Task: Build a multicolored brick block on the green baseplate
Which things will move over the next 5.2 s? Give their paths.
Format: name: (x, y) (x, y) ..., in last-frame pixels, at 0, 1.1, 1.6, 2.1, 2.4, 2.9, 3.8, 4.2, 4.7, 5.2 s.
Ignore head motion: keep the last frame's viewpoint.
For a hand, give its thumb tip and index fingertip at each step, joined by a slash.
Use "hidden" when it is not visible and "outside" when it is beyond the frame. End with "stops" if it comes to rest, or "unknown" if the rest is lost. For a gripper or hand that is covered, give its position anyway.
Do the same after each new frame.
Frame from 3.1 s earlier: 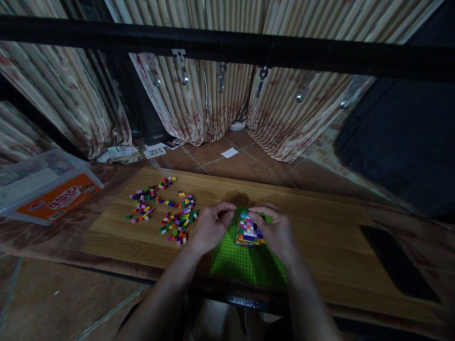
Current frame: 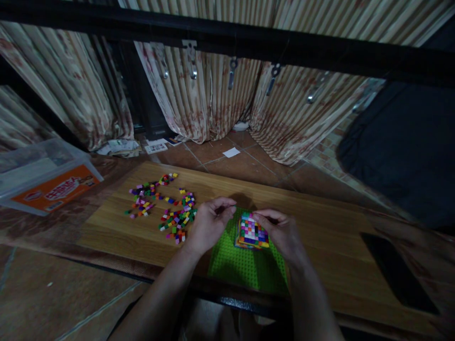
small green brick: hidden (248, 212) (266, 211) (258, 216) hidden hidden hidden hidden hidden hidden
left hand: (236, 210)/(238, 206) (248, 215)/(249, 204) (242, 208)/(242, 200) (243, 212)/(249, 208) (246, 214)/(253, 215) (246, 214)/(254, 217) (200, 196)/(192, 192) (196, 199)/(194, 198) (198, 196)/(196, 198) (186, 179)/(184, 191)
right hand: (253, 216)/(252, 215) (252, 215)/(249, 210) (267, 213)/(266, 212) (259, 216)/(257, 216) (256, 217)/(255, 217) (255, 216)/(254, 217) (282, 208)/(281, 207) (277, 209)/(278, 209) (278, 209)/(279, 209) (283, 207)/(282, 206)

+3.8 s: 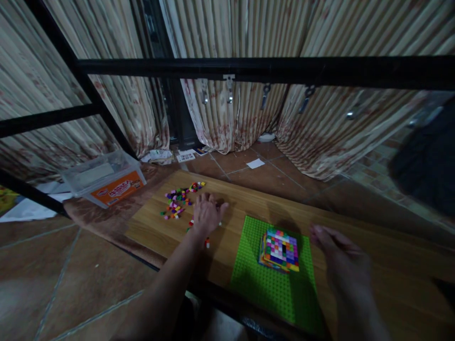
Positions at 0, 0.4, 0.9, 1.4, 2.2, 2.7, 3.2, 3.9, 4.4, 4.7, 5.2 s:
handful of small multicolored bricks: hidden hidden hidden (212, 202) (256, 229) (260, 240) (268, 235) (259, 230) (253, 227) stops
small dark green brick: hidden hidden hidden hidden hidden hidden (294, 231) (301, 230) (307, 229) (291, 234) hidden
small magenta brick: hidden hidden hidden hidden hidden (296, 222) (296, 225) (295, 231) (259, 207) stops
left hand: (225, 204)/(218, 200) (222, 207)/(220, 206) (223, 204)/(222, 207) (215, 188)/(213, 199) (249, 205)/(272, 193) (256, 216)/(268, 216) (290, 220)/(290, 241) (298, 228)/(295, 248) (262, 209)/(259, 215) (264, 212)/(262, 218) (262, 211)/(263, 218)
right hand: (315, 228)/(315, 227) (310, 228)/(310, 229) (311, 229)/(312, 229) (318, 227)/(316, 226) (271, 237)/(266, 226) (301, 232)/(297, 224) (294, 238)/(291, 231) (301, 235)/(294, 232) (312, 232)/(309, 231) (293, 235)/(288, 234) (292, 237)/(286, 233)

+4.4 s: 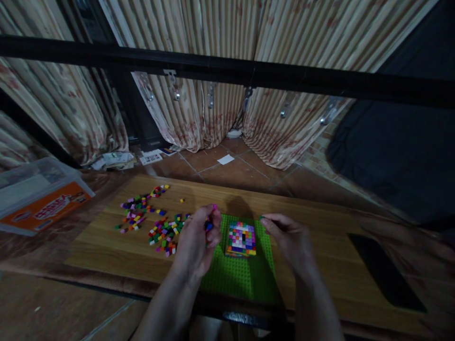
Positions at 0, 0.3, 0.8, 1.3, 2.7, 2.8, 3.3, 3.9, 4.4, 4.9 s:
handful of small multicolored bricks: (209, 226) (210, 226) (210, 229) (210, 229) (225, 232) (217, 230) (217, 230) (221, 232) (236, 239) (237, 242)
small dark green brick: (260, 218) (250, 224) hidden hidden hidden hidden hidden hidden hidden hidden
small magenta brick: (214, 207) (216, 207) (216, 209) (216, 209) (260, 220) (258, 222) (250, 225) hidden hidden hidden
left hand: (217, 208)/(215, 214) (219, 210)/(218, 216) (217, 209)/(219, 216) (218, 208)/(220, 215) (235, 215)/(238, 219) (227, 213)/(230, 214) (227, 214)/(230, 215) (228, 212)/(233, 217) (231, 207)/(247, 225) (233, 209)/(246, 221)
right hand: (264, 220)/(263, 219) (251, 225)/(248, 225) (250, 227)/(246, 225) (250, 226)/(246, 225) (261, 220)/(259, 220) (258, 222)/(257, 222) (250, 226)/(249, 224) (248, 226)/(248, 225) (246, 226)/(241, 223) (238, 230)/(234, 235)

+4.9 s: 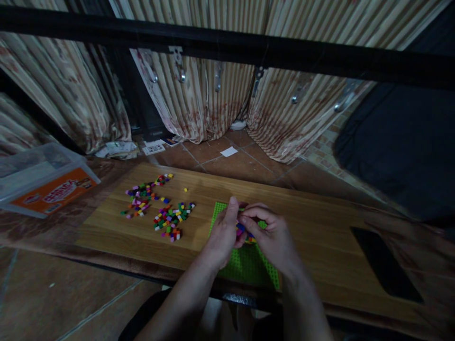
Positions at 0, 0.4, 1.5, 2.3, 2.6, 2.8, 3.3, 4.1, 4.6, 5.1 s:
handful of small multicolored bricks: (240, 229) (243, 230) (216, 217) (219, 217) (226, 215) (228, 214) (240, 219) (232, 230) hidden hidden
left hand: (237, 197)/(249, 209) (256, 213)/(254, 223) (215, 203)/(220, 200) (214, 201)/(222, 200) (211, 194)/(227, 195) (212, 193)/(230, 194) (223, 194)/(245, 196) (250, 212)/(249, 218) (246, 212)/(244, 227) (238, 206)/(235, 224)
right hand: (242, 217)/(238, 222) (254, 209)/(252, 211) (258, 216)/(256, 217) (254, 215)/(253, 217) (255, 217)/(254, 216) (262, 215)/(262, 208) (249, 215)/(241, 209) (249, 213)/(248, 213) (248, 216)/(249, 216) (251, 213)/(251, 214)

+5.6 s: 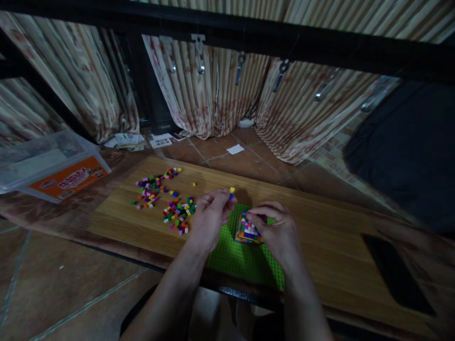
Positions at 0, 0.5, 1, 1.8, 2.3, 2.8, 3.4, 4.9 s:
small yellow brick: (232, 190) (231, 190) (233, 191) (239, 197) (248, 204) (256, 210) hidden hidden
small blue brick: (231, 196) (230, 196) (233, 197) (239, 202) (247, 209) (242, 205) (235, 199) (238, 198)
left hand: (232, 193)/(235, 203) (233, 192)/(234, 201) (234, 192)/(236, 203) (240, 198)/(242, 210) (249, 203)/(249, 217) (257, 210)/(254, 226) (237, 192)/(237, 208) (239, 193)/(241, 208)
right hand: (249, 214)/(248, 214) (248, 212)/(247, 213) (247, 212)/(245, 214) (247, 213)/(242, 216) (264, 205)/(258, 202) (259, 209)/(254, 212) (255, 213)/(255, 214) (245, 213)/(247, 208)

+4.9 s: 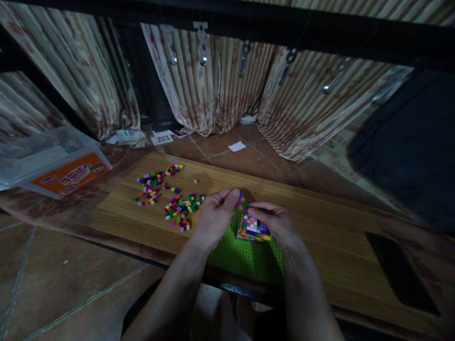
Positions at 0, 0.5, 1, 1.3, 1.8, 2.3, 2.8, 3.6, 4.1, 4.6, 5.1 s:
handful of small multicolored bricks: hidden hidden hidden hidden hidden hidden hidden hidden hidden (237, 209) (247, 216)
small blue brick: (241, 195) (244, 200) (246, 202) (251, 204) (253, 204) (252, 207) (257, 212) hidden hidden hidden hidden
left hand: (242, 190)/(243, 205) (246, 194)/(245, 210) (247, 197)/(246, 212) (257, 203)/(251, 216) (255, 201)/(251, 217) (255, 202)/(249, 219) (241, 199)/(241, 208) (247, 208)/(251, 206) (248, 206)/(252, 210) (224, 184)/(245, 186) (228, 183)/(260, 188)
right hand: (248, 210)/(249, 205) (250, 211)/(251, 205) (264, 202)/(261, 200) (252, 210)/(252, 204) (256, 209)/(251, 207) (253, 209)/(249, 208) (262, 214)/(260, 212) (255, 212)/(256, 207) (256, 213)/(255, 206) (278, 203)/(278, 200) (257, 211)/(248, 205)

